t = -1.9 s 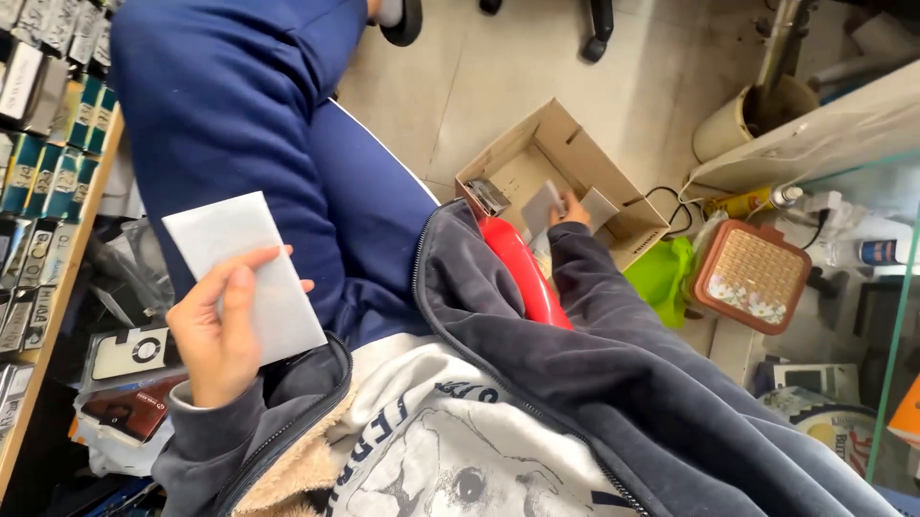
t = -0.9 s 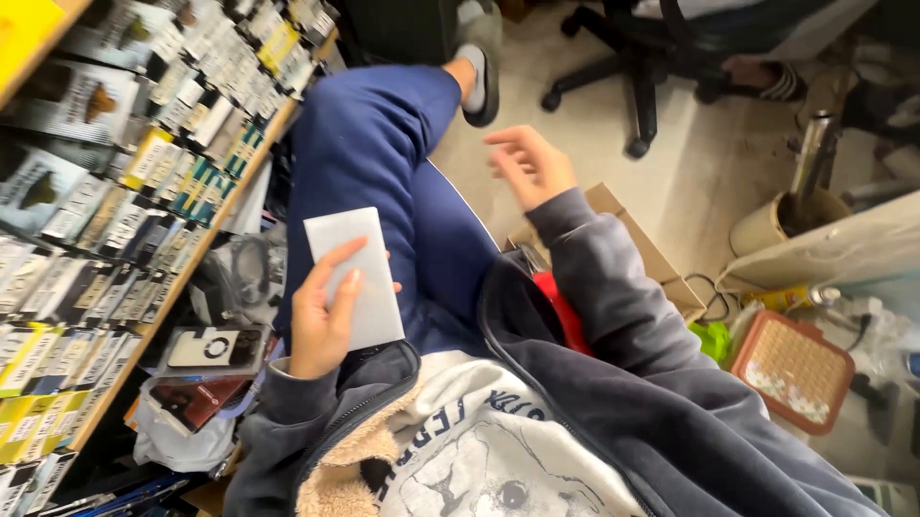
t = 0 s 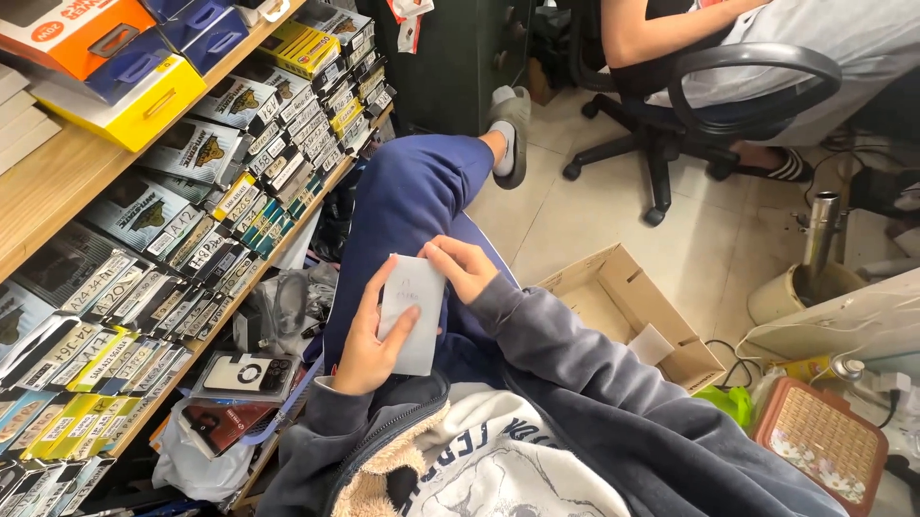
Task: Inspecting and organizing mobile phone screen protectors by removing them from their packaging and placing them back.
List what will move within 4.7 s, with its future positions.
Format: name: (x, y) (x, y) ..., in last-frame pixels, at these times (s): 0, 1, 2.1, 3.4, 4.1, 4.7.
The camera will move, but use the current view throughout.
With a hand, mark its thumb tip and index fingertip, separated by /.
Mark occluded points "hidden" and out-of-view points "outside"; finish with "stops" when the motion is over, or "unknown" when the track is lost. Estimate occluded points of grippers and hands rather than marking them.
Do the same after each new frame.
white paper sleeve: (410, 313) (413, 309) (392, 303) (385, 305) (391, 301) (378, 297)
black screen protector with gold logo: hidden (437, 237) (412, 244) (412, 246) (407, 248) (391, 239)
left hand: (421, 311)/(399, 254) (412, 307)/(420, 296) (381, 293)/(394, 281) (374, 294)/(386, 288) (377, 282)/(397, 292) (362, 277)/(381, 285)
right hand: (428, 244)/(419, 260) (432, 244)/(434, 261) (408, 304)/(376, 284) (413, 299)/(381, 284) (430, 255)/(405, 224) (417, 310)/(386, 290)

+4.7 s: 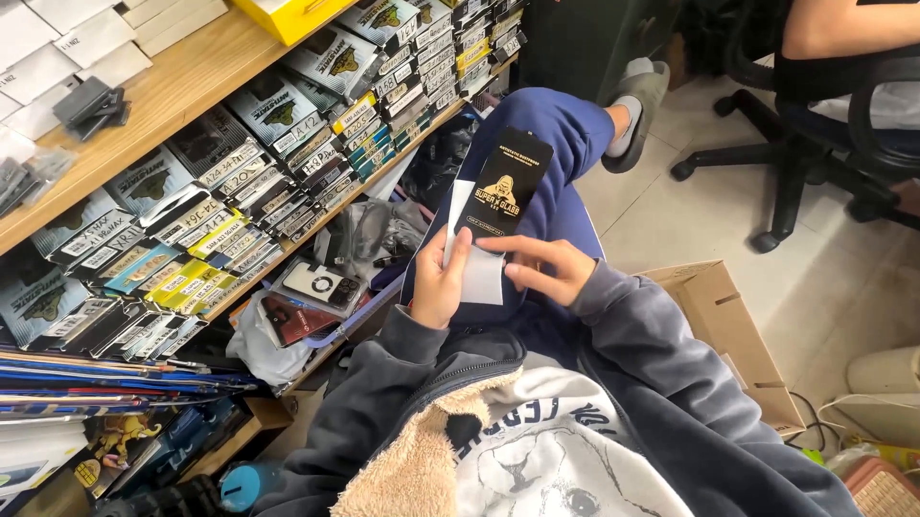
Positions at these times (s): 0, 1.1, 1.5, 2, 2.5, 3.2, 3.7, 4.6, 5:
white paper sleeve: (473, 247) (487, 256) (492, 260) (488, 255) (483, 252) (486, 256) (480, 251) (489, 260) (488, 258)
black screen protector with gold logo: (503, 191) (527, 209) (531, 214) (527, 208) (522, 204) (524, 207) (514, 199) (534, 217) (533, 216)
left hand: (464, 222)/(478, 235) (482, 245)/(494, 249) (491, 245)/(500, 246) (483, 249)/(491, 247) (474, 243)/(482, 251) (476, 247)/(483, 256) (473, 232)/(485, 246) (485, 249)/(494, 258) (483, 247)/(492, 258)
right hand: (510, 270)/(484, 242) (511, 258)/(489, 220) (542, 219)/(552, 160) (535, 225)/(527, 175) (541, 222)/(522, 190) (563, 205)/(576, 152) (536, 234)/(505, 226) (513, 263)/(486, 230) (515, 256)/(493, 222)

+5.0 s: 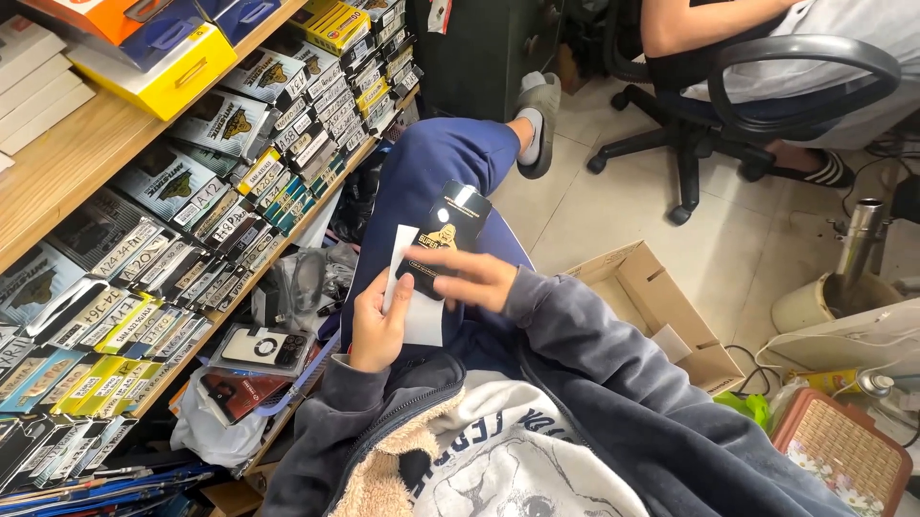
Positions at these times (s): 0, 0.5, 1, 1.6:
left hand: (407, 278)/(420, 286) (404, 282)/(418, 289) (410, 275)/(423, 274) (405, 276)/(400, 303)
right hand: (435, 281)/(408, 253) (443, 276)/(416, 251) (437, 277)/(411, 260) (468, 221)/(480, 164)

